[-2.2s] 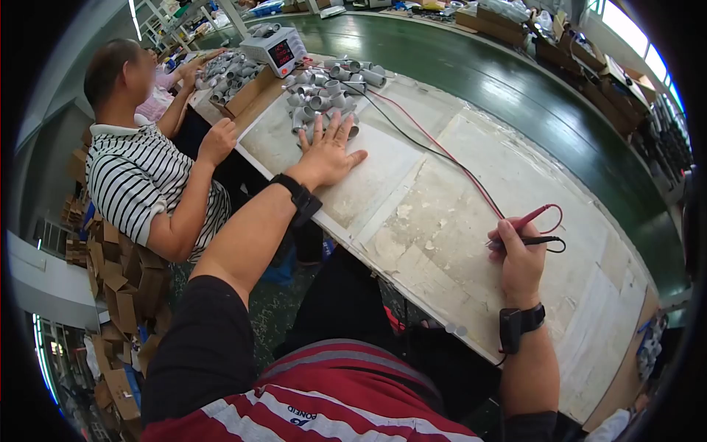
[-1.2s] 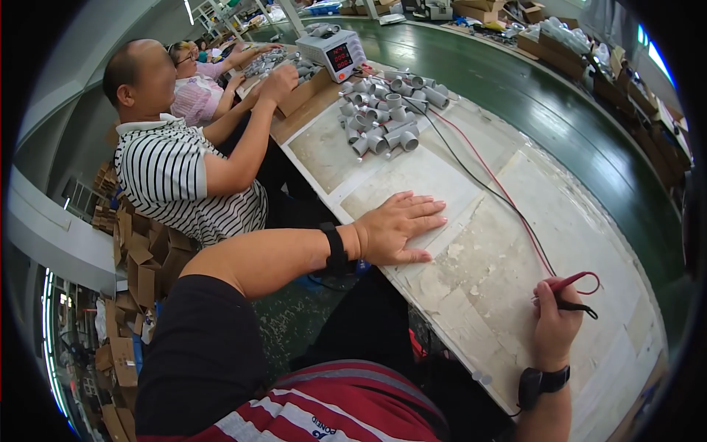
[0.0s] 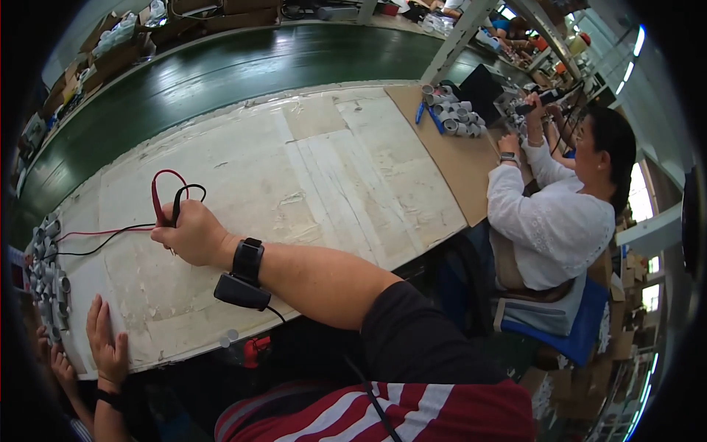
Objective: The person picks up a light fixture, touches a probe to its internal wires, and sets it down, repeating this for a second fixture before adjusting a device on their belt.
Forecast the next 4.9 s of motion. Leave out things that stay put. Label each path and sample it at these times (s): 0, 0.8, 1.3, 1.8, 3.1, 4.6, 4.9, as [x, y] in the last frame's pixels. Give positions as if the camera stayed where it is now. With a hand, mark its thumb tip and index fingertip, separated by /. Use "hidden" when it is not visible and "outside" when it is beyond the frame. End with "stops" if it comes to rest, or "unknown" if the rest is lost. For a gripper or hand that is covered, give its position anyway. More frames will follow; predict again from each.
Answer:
red and black test probes: [167, 219] [162, 222] [178, 223] [170, 222] [192, 219] [161, 231] [164, 227]
left hand: [121, 333]/[102, 304] [121, 332]/[103, 303] [127, 337]/[106, 309] [125, 339]/[105, 310] [134, 323]/[114, 295] [123, 343]/[105, 318] [320, 237]/[316, 186]
right hand: [155, 232]/[164, 237] [154, 236]/[162, 239] [161, 237]/[169, 243] [156, 235]/[163, 240] [181, 232]/[180, 224] [151, 246]/[157, 243] [156, 243]/[162, 233]

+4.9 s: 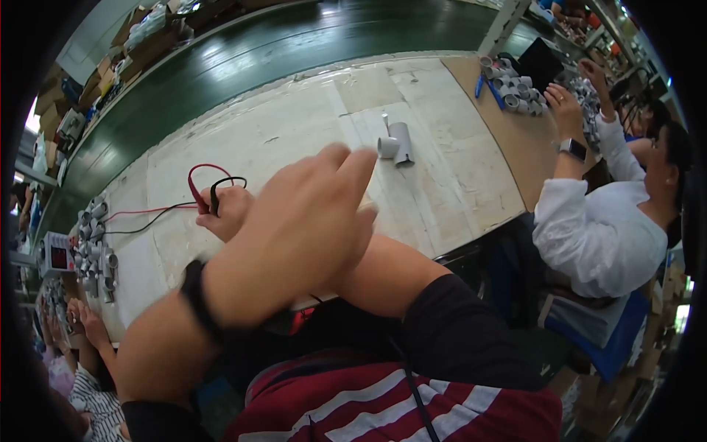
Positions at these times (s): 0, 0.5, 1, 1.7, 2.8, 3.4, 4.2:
red and black test probes: [208, 206] [191, 208] [216, 198] [216, 224] [216, 219] [215, 220] [227, 196]
gray cylindrical light fixture: [398, 145] [397, 149] [199, 284] [199, 281] [203, 285] [205, 279] [150, 293]
left hand: [367, 218]/[363, 164] [395, 176]/[387, 122] [199, 286]/[183, 264] [210, 286]/[188, 262] [225, 294]/[194, 260] [226, 290]/[191, 256] [158, 299]/[143, 297]
right hand: [200, 222]/[206, 212] [183, 223]/[189, 216] [197, 215]/[203, 215] [198, 235]/[202, 229] [201, 235]/[205, 228] [200, 237]/[205, 229] [205, 199]/[210, 195]

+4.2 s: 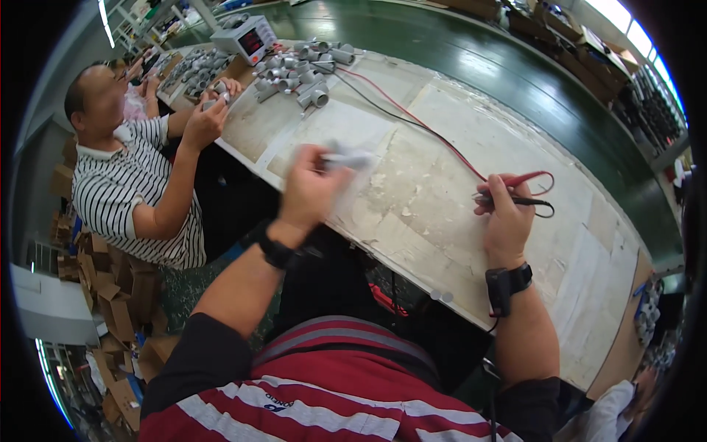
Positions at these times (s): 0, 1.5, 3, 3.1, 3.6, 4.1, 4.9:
red and black test probes: [506, 192] [477, 173] [487, 174] [485, 174] [480, 166] [466, 166] [454, 167]
left hand: [345, 172]/[332, 155] [331, 199]/[339, 189] [339, 207]/[348, 170] [341, 206]/[350, 170] [347, 203]/[355, 167] [339, 202]/[347, 166] [334, 201]/[345, 166]
right hand: [492, 175]/[492, 175] [463, 174]/[467, 176] [465, 169]/[467, 176] [466, 170]/[468, 177] [465, 165]/[468, 169] [453, 171]/[459, 171] [446, 173]/[453, 173]

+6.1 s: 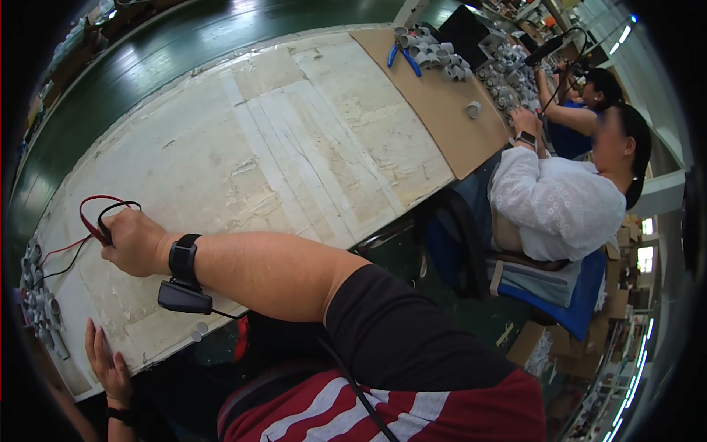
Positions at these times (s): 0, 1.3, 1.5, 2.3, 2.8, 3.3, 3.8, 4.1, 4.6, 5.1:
red and black test probes: [104, 235] [110, 237] [111, 236] [112, 242] [132, 235] [135, 226] [142, 212] [140, 211] [143, 214] [143, 216]
right hand: [107, 251]/[111, 242] [111, 253]/[115, 243] [111, 253]/[115, 243] [113, 258]/[115, 247] [122, 257]/[125, 249] [126, 239]/[127, 234] [131, 232]/[132, 228] [131, 227]/[132, 224] [129, 227]/[131, 223] [131, 232]/[133, 229]

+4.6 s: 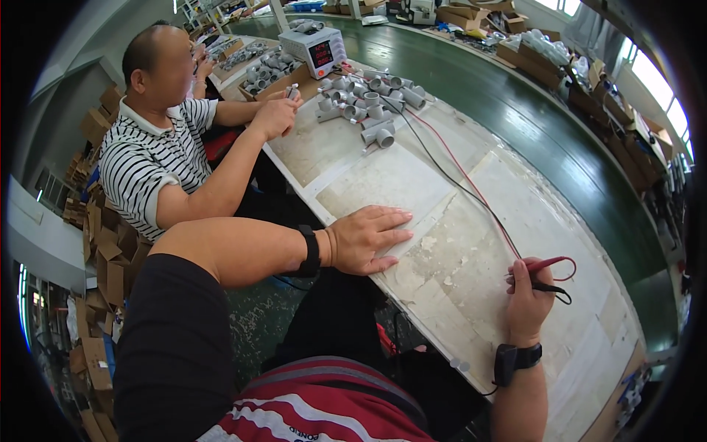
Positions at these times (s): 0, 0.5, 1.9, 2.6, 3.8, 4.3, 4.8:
red and black test probes: [532, 277] [532, 280] [524, 264] [521, 264] [507, 246] stops
right hand: [517, 262]/[519, 262] [517, 267]/[517, 268] [507, 260]/[508, 264] [508, 260]/[511, 261] [496, 251]/[502, 254] unknown

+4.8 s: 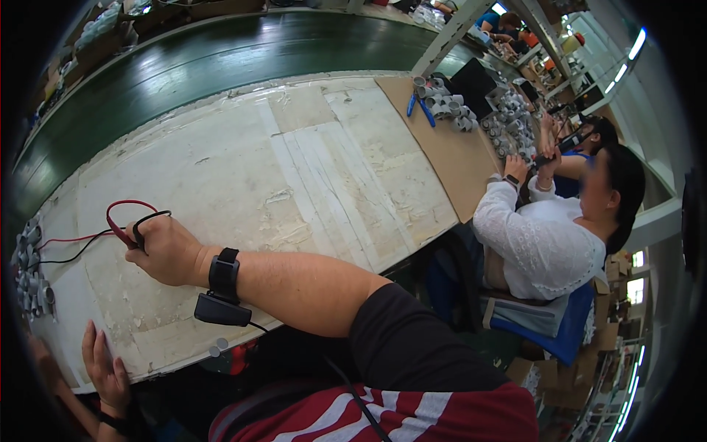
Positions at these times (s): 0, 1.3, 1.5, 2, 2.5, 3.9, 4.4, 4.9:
red and black test probes: [134, 240] [137, 244] [136, 246] [137, 244] [131, 242] hidden [150, 216] [150, 217]
gray cylindrical light fixture: hidden hidden hidden hidden [354, 170] [213, 224] [134, 288] [139, 282]
right hand: [132, 256]/[137, 250] [132, 258]/[137, 251] [131, 260]/[136, 252] [132, 259]/[136, 251] [130, 260]/[135, 252] [148, 246]/[139, 241] [132, 222]/[136, 221] [132, 223]/[136, 222]

